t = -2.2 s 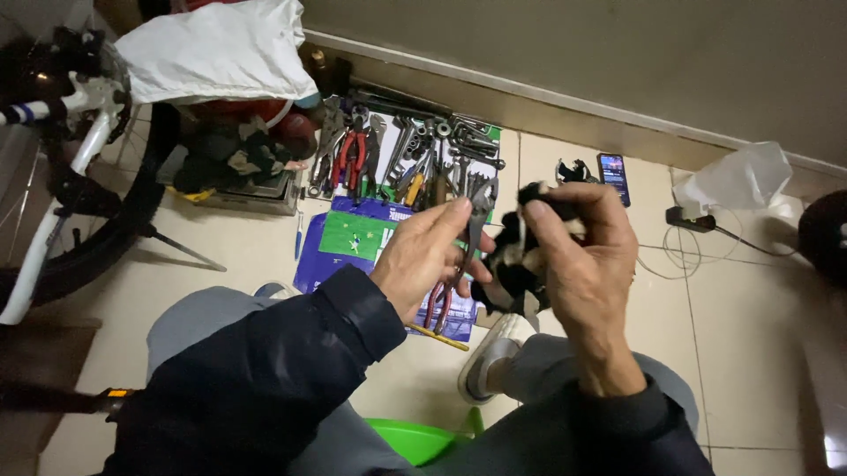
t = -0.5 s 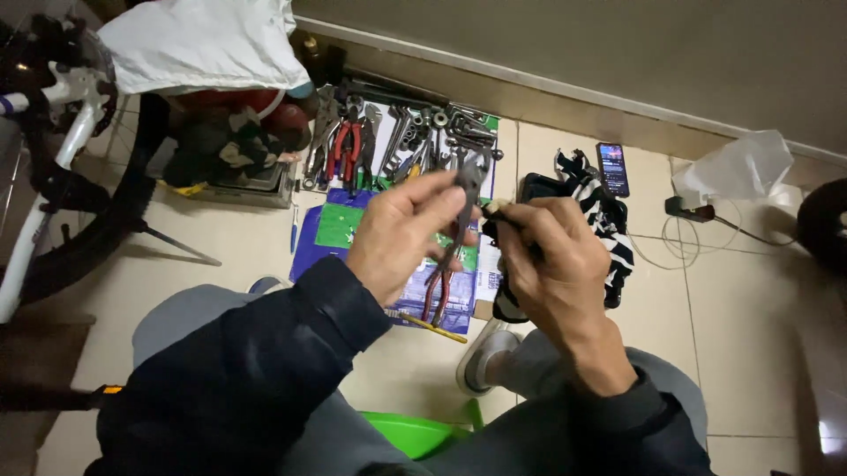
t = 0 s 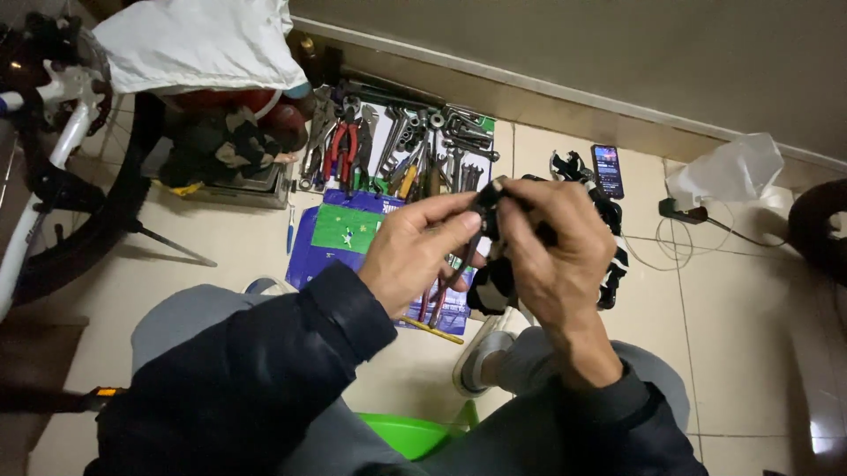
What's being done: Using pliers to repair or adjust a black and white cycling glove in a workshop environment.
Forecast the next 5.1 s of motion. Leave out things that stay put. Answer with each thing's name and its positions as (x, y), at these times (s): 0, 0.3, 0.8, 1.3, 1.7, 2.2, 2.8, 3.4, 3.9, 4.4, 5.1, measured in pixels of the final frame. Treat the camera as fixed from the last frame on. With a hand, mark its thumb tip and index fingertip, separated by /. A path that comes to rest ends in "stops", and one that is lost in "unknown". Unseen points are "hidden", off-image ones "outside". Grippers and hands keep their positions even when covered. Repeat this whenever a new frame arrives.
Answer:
dark metal pliers: (472, 241) (466, 221) (462, 215) (468, 225) (475, 228) (473, 229) (474, 231) (473, 230) (474, 237) (475, 239) (465, 234)
black and white rag: (498, 264) (502, 269) (495, 294) (491, 289) (498, 298) (493, 291) (490, 298) (510, 256) (506, 266) (517, 256) (496, 246)
left hand: (477, 218)/(482, 197) (474, 225)/(473, 194) (462, 225)/(472, 185) (467, 229)/(483, 192) (474, 235)/(490, 196) (473, 236)/(488, 198) (471, 236)/(488, 200) (475, 239)/(484, 203) (478, 240)/(488, 207) (494, 244)/(491, 210) (476, 236)/(474, 208)
right hand: (502, 203)/(503, 188) (513, 202)/(516, 185) (487, 216)/(490, 193) (493, 221)/(491, 213) (487, 225)/(490, 218) (494, 230)/(495, 222) (489, 234)/(490, 229) (525, 211)/(540, 193) (522, 201)/(531, 189) (583, 181)/(581, 172) (495, 216)/(500, 198)

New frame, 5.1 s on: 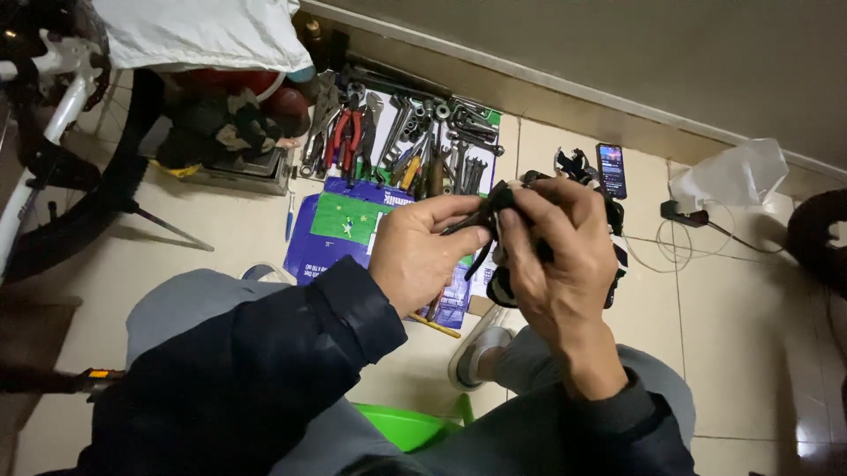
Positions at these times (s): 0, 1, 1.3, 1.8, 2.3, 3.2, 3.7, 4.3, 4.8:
dark metal pliers: (474, 227) (492, 218) (488, 211) (498, 212) (496, 214) (497, 211) (493, 210) (498, 200) (472, 200)
black and white rag: (508, 241) (505, 278) (471, 298) (478, 292) (493, 314) (513, 240) (504, 302) (504, 314) (496, 275)
left hand: (485, 230)/(484, 201) (496, 230)/(494, 201) (498, 219)/(490, 201) (502, 213)/(491, 202) (500, 194)/(491, 190) (491, 215)/(473, 235) (484, 203)/(471, 225) (483, 179)/(486, 198) (484, 182)/(477, 185)
right hand: (509, 210)/(514, 192) (521, 235)/(504, 211) (460, 254)/(480, 196) (456, 242)/(471, 229) (470, 249)/(479, 245) (507, 227)/(515, 222) (482, 247)/(495, 248) (493, 249)/(495, 253) (485, 243)/(493, 236)

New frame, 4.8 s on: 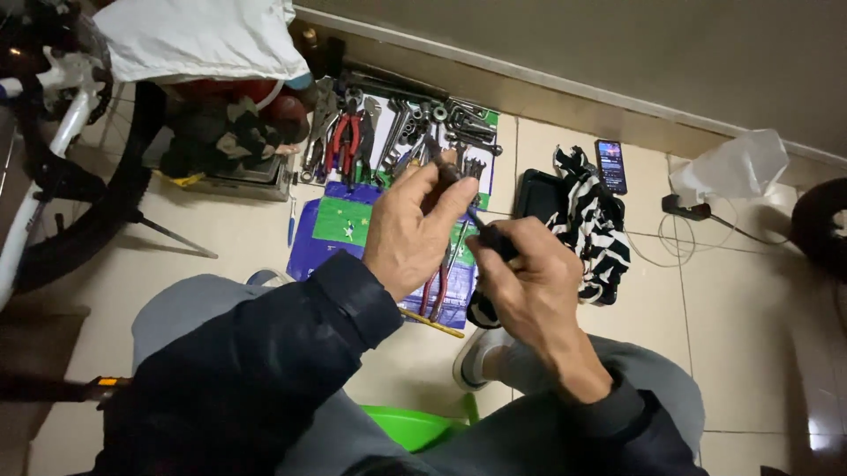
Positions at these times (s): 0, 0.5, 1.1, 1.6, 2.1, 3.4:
black and white rag: (490, 271) (511, 245) (505, 239) (506, 229) (506, 290) (496, 295)
left hand: (474, 179)/(468, 183) (480, 207)/(488, 192) (487, 218)/(499, 210) (482, 215)/(492, 206) (477, 213)/(490, 203) (476, 188)/(470, 191)
right hand: (478, 240)/(485, 233) (514, 216)/(536, 194) (501, 227)/(497, 209) (511, 226)/(504, 208) (500, 244)/(496, 228) (478, 246)/(483, 232)

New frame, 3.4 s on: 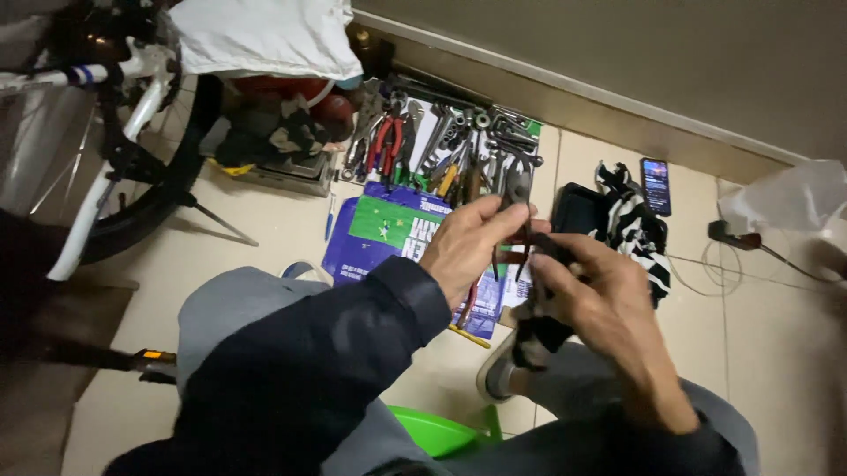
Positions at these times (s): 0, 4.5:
left hand: (532, 201)/(520, 203) (481, 310)/(468, 302)

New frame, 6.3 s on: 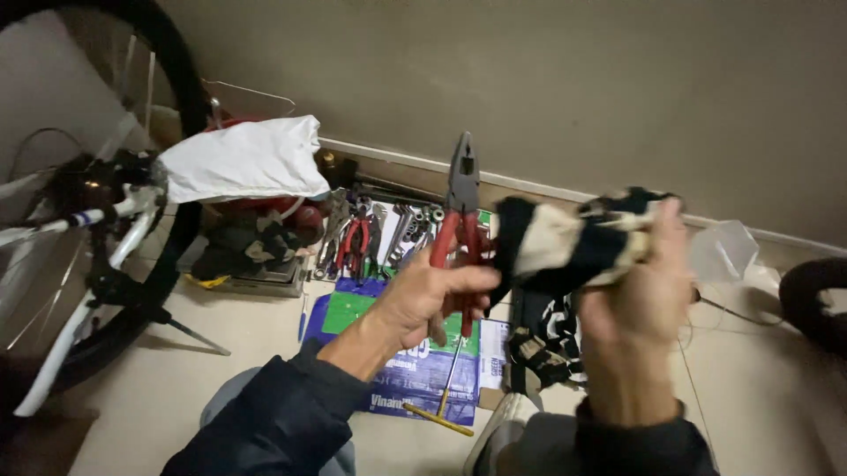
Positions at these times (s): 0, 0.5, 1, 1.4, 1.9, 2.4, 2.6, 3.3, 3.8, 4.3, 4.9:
black and white rag: (569, 245) (516, 260) (493, 263) (496, 253) (549, 236) (500, 242) (541, 233) (512, 265) (520, 246) (502, 264) (554, 257)
red-handled combination pliers: (459, 227) (469, 230) (482, 281) (484, 288) (482, 266) (486, 282) (499, 292) (483, 280) (488, 282) (479, 284) (468, 258)
left hand: (495, 281)/(487, 250) (504, 277)/(498, 259) (475, 263)/(498, 295) (469, 248)/(503, 301) (447, 228)/(509, 280) (464, 244)/(506, 300) (479, 254)/(514, 310) (493, 310)/(482, 311) (488, 310)/(486, 308) (491, 306)/(486, 299) (468, 288)/(467, 284)
right hand: (677, 208)/(639, 203) (493, 293)/(524, 228) (500, 255)/(512, 232) (508, 250)/(514, 233) (559, 234)/(570, 213) (504, 251)/(505, 232) (540, 225)/(541, 209) (526, 248)/(516, 236) (526, 237)/(526, 226) (506, 249)/(501, 238) (564, 244)/(569, 222)

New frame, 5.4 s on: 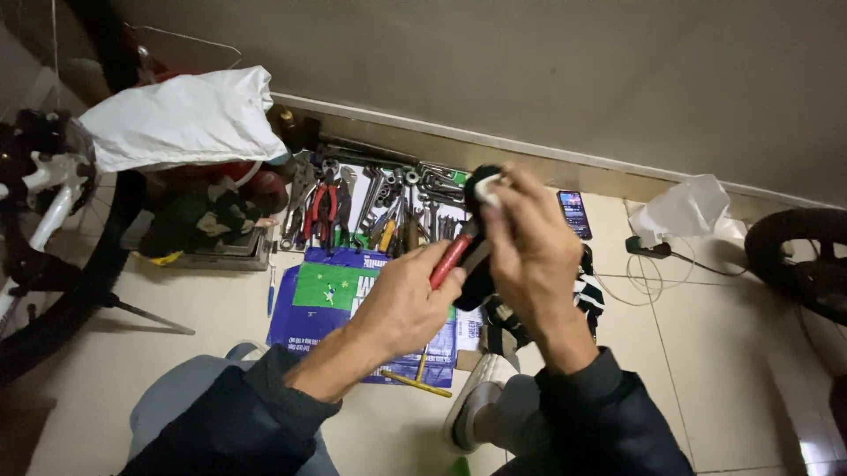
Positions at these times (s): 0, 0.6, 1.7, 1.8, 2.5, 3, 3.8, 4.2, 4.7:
black and white rag: (482, 225) (497, 222) (493, 242) (474, 263) (544, 221) (470, 228) (501, 211) (548, 203) (475, 240)
red-handled combination pliers: (454, 254) (455, 251) (453, 271) (444, 270) (443, 271) (448, 274) (459, 276) (455, 279) (447, 270)
left hand: (464, 279)/(461, 261) (459, 274)/(440, 233) (475, 315)/(447, 281) (474, 308)/(439, 277) (459, 312)/(434, 281) (470, 308)/(456, 273) (478, 315)/(463, 278) (471, 321)/(453, 285) (447, 302)/(447, 277)
right hand: (498, 198)/(495, 185) (515, 191)/(506, 180) (494, 214)/(496, 206) (475, 238)/(476, 229) (551, 204)/(570, 173) (475, 231)/(477, 211) (499, 215)/(498, 203) (547, 202)/(550, 188) (478, 230)/(473, 220)

